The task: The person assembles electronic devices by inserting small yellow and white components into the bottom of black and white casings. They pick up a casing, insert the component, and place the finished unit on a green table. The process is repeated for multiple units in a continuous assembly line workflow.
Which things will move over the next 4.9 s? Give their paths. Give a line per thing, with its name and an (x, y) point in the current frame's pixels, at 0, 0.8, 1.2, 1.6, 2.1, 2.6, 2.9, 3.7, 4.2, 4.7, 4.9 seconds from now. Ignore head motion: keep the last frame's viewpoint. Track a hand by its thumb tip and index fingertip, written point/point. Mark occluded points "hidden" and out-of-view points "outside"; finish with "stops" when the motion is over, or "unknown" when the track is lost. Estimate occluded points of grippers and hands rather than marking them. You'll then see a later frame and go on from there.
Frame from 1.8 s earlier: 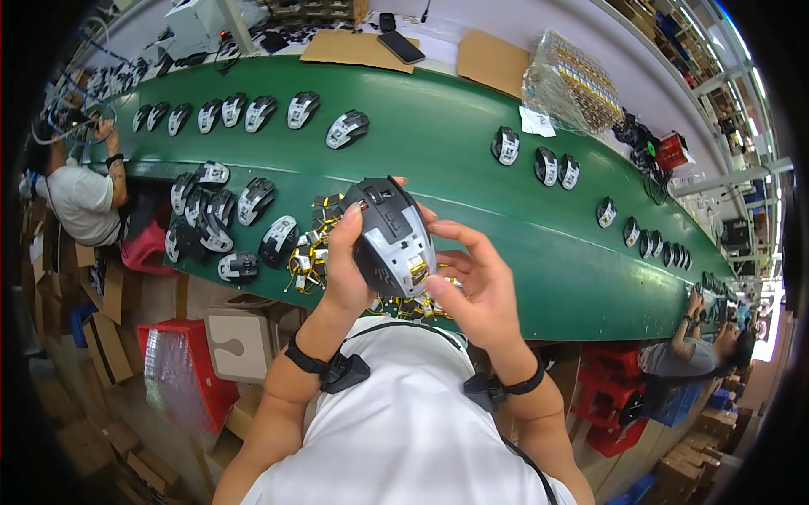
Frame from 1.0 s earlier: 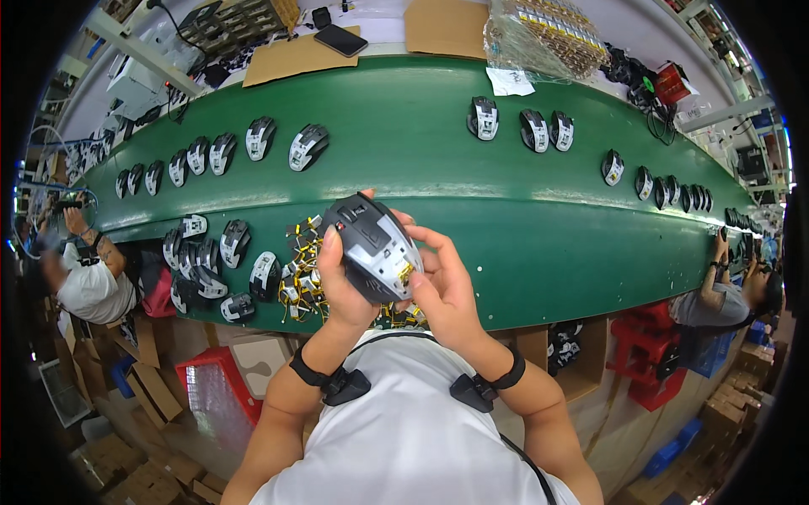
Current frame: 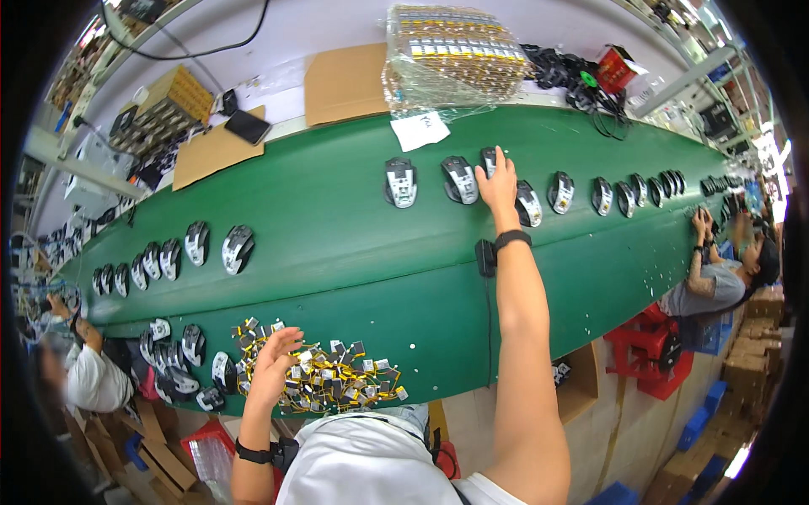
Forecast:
black and white mouse casing: (490, 162) (258, 378) (252, 376) (271, 373) (250, 377) (253, 378) (242, 372) (231, 384) (225, 375) (205, 407) (220, 415)
small battery with yellow tape and wires: hidden hidden hidden hidden hidden hidden hidden (330, 318) (263, 345) (239, 420) (247, 466)
left hand: (291, 361)/(295, 330) (244, 371)/(267, 352) (236, 369)/(259, 355) (260, 368)/(282, 354) (239, 377)/(261, 354) (241, 373)/(263, 354) (230, 377)/(248, 345) (218, 385)/(238, 357) (202, 374)/(225, 345) (168, 409)/(198, 364) (172, 406)/(196, 365)
right hand: (487, 171)/(503, 150) (324, 360)/(322, 350) (330, 361)/(328, 357) (323, 370)/(322, 363) (357, 313)/(364, 309) (337, 288)/(344, 287) (296, 338)/(301, 336) (326, 317)/(334, 313) (263, 346)/(267, 341) (239, 427)/(242, 419) (248, 463)/(244, 465)

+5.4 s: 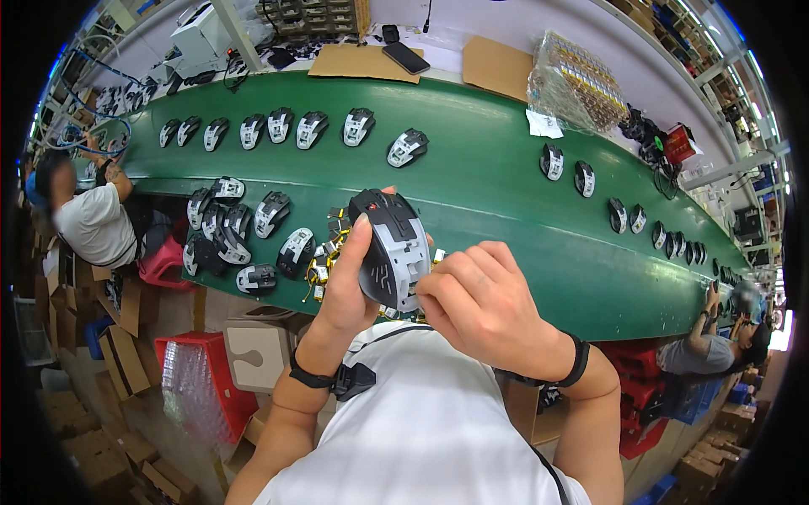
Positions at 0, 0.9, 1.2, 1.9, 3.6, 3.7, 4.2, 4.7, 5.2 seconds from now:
black and white mouse casing: (391, 249) (386, 248) (383, 247) (350, 270) (362, 228) (359, 228) (361, 227) (355, 228) (335, 217)
small battery with yellow tape and wires: hidden hidden hidden hidden (361, 257) (357, 253) (360, 261) (353, 251) (336, 225)
left hand: (350, 215)/(395, 191) (344, 215)/(391, 194) (334, 220)/(385, 189) (294, 298)/(328, 180) (305, 194)/(363, 176) (307, 194)/(362, 176) (311, 193)/(364, 178) (308, 190)/(360, 181) (287, 192)/(330, 177)
right hand: (438, 294)/(436, 287) (418, 302)/(417, 296) (418, 305)/(410, 290) (394, 305)/(385, 305) (372, 284)/(355, 257) (375, 277)/(361, 252) (373, 272)/(374, 257) (382, 276)/(373, 261) (346, 261)/(339, 238)

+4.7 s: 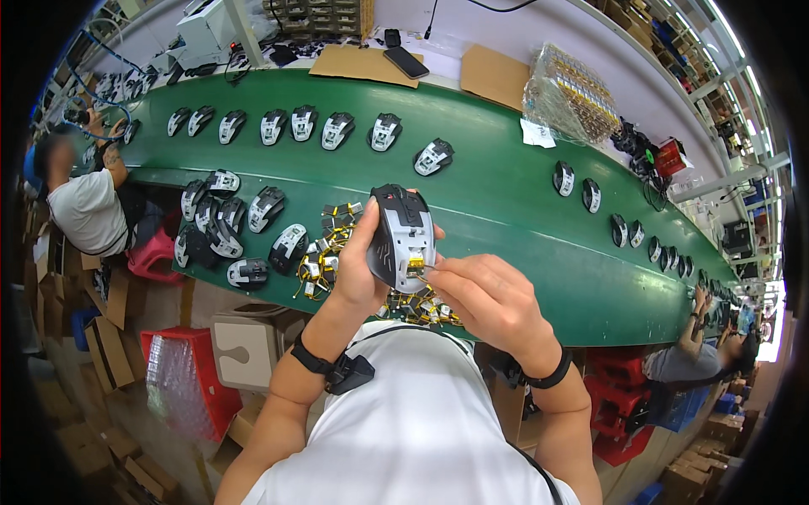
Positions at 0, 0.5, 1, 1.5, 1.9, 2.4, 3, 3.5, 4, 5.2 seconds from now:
black and white mouse casing: (402, 237) (377, 224) (387, 224) (393, 225) (399, 226) (511, 182) (530, 195) stops
black and white mouse casing: (562, 178) (562, 178) (562, 178) (562, 178) (562, 178) (562, 178) (548, 194) (383, 263) (370, 271) (450, 290)
small battery with yellow tape and wires: (416, 264) (397, 237) (406, 236) (408, 244) hidden hidden hidden (538, 210) stops
small battery with yellow tape and wires: hidden hidden hidden hidden hidden hidden hidden (426, 260) (417, 263) (478, 272)
left hand: (366, 199)/(417, 194) (337, 198)/(384, 186) (349, 197)/(393, 189) (358, 195)/(404, 185) (373, 198)/(409, 185) (390, 225)/(384, 219) (409, 241)/(397, 228) (372, 244)/(391, 241) (364, 254)/(382, 252) (430, 309)/(475, 273)
right hand: (441, 288)/(441, 275) (407, 273)/(405, 252) (429, 286)/(414, 249) (428, 276)/(407, 253) (434, 259)/(446, 214) (509, 190)/(525, 175) (540, 202)/(548, 188) (425, 262)/(425, 254) (417, 264)/(420, 261) (485, 272)/(471, 256)

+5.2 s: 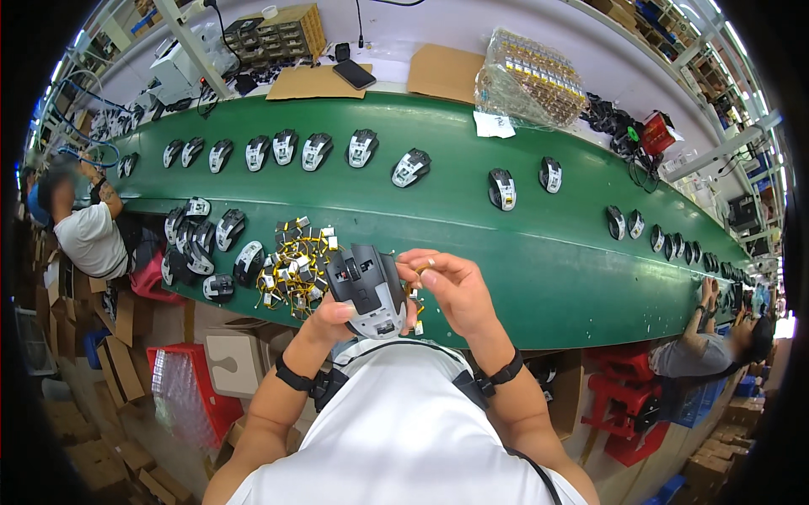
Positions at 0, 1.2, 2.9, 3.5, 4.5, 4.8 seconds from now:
black and white mouse casing: (368, 290) (359, 302) (341, 287) (301, 314) (294, 292) (316, 290)
small battery with yellow tape and wires: (418, 273) (446, 281) hidden hidden (398, 321) (395, 280)
left hand: (348, 311)/(413, 273) (352, 332)/(404, 261) (327, 259)/(370, 244) (301, 344)/(326, 234) (271, 284)/(315, 232) (289, 271)/(338, 236)
right hand: (425, 272)/(410, 256) (426, 270)/(433, 270) (394, 337)/(377, 321) (368, 333)/(358, 314) (381, 332)/(385, 304) (387, 299)/(392, 264)

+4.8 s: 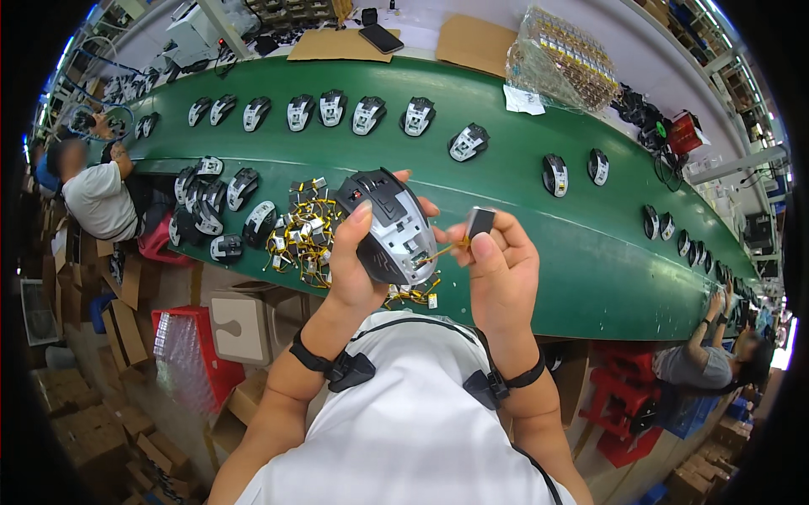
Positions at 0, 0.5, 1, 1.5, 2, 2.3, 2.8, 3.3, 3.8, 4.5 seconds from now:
black and white mouse casing: (388, 227) (387, 226) (392, 240) (381, 242) (362, 197) (358, 166) (351, 158) (349, 155) (484, 148) (514, 162)
small battery with yellow tape and wires: (479, 225) (418, 254) (412, 280) (406, 273) (390, 225) (380, 189) (380, 183) (373, 193) (489, 170) (515, 173)
left hand: (354, 203)/(407, 176) (350, 188)/(409, 181) (367, 199)/(425, 200) (367, 206)/(415, 206) (341, 170)/(393, 170) (332, 141)/(390, 147) (330, 137)/(383, 143) (328, 139)/(386, 139) (356, 186)/(363, 183) (337, 202)/(338, 199)
right hand: (469, 245)/(474, 209) (433, 273)/(425, 247) (417, 294)/(416, 278) (413, 285)/(424, 274) (401, 254)/(401, 233) (398, 243)/(383, 201) (411, 234)/(387, 192) (423, 222)/(414, 194) (475, 166)/(496, 157) (586, 175)/(605, 178)

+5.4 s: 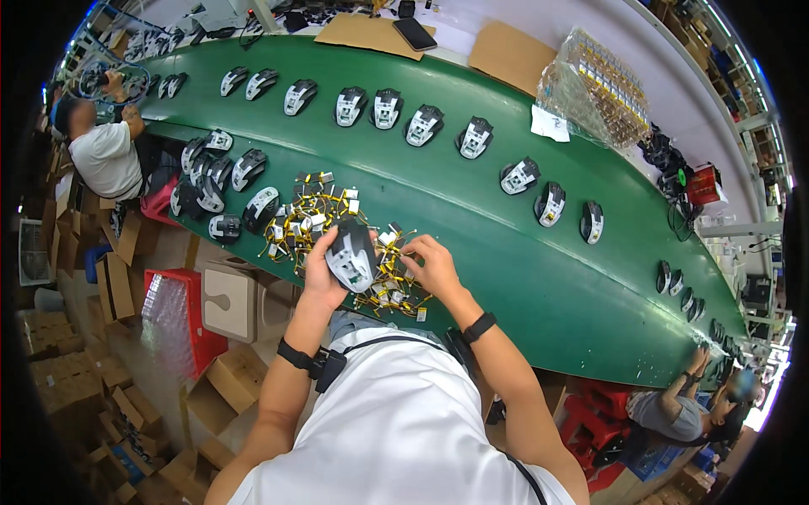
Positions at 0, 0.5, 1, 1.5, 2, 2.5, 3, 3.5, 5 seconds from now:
black and white mouse casing: (350, 255) (380, 257) (384, 276) (368, 289) (365, 298) (368, 293) (361, 293) (355, 292) (347, 280)
small battery with yellow tape and wires: (407, 260) (438, 292) (437, 305) (435, 327) (415, 337) hidden hidden hidden (421, 322)
left hand: (330, 227)/(359, 224) (362, 244)/(394, 205) (365, 258)/(397, 194) (342, 246)/(395, 194) (338, 232)/(404, 204) (349, 226)/(405, 213) (357, 215)/(400, 228) (346, 217)/(396, 226) (311, 220)/(384, 181)
right hand: (406, 260)/(406, 247) (436, 281)/(427, 277) (437, 301)/(439, 290) (437, 297)/(431, 295) (421, 335)/(419, 338) (413, 340)/(415, 339) (413, 326)/(415, 330) (406, 314)/(400, 315) (414, 328)/(428, 295)

